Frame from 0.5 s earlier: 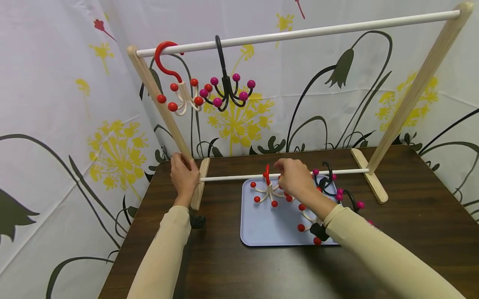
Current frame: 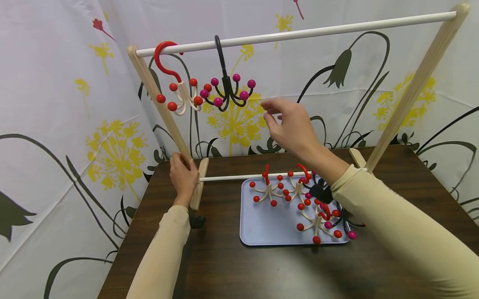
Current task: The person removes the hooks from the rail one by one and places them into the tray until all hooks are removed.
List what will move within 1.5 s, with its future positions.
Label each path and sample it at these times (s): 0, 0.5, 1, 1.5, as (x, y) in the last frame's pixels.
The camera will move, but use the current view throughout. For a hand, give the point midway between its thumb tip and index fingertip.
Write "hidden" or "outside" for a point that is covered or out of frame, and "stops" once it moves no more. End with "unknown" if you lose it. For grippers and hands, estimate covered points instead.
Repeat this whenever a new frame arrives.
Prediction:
black hook with magenta balls: (227, 85) (227, 84) (228, 83) (243, 83)
right hand: (253, 112) (218, 83) (218, 83) (234, 86)

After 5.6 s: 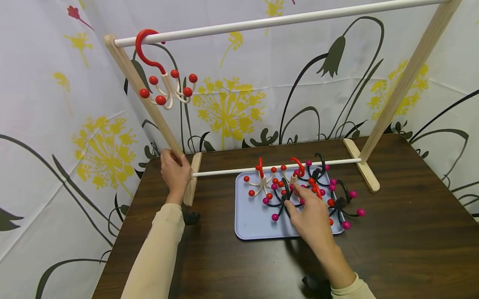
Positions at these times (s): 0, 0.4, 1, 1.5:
red and white hook with red balls: (166, 79) (166, 79) (166, 79) (182, 78)
right hand: (279, 192) (276, 172) (189, 120) (179, 90)

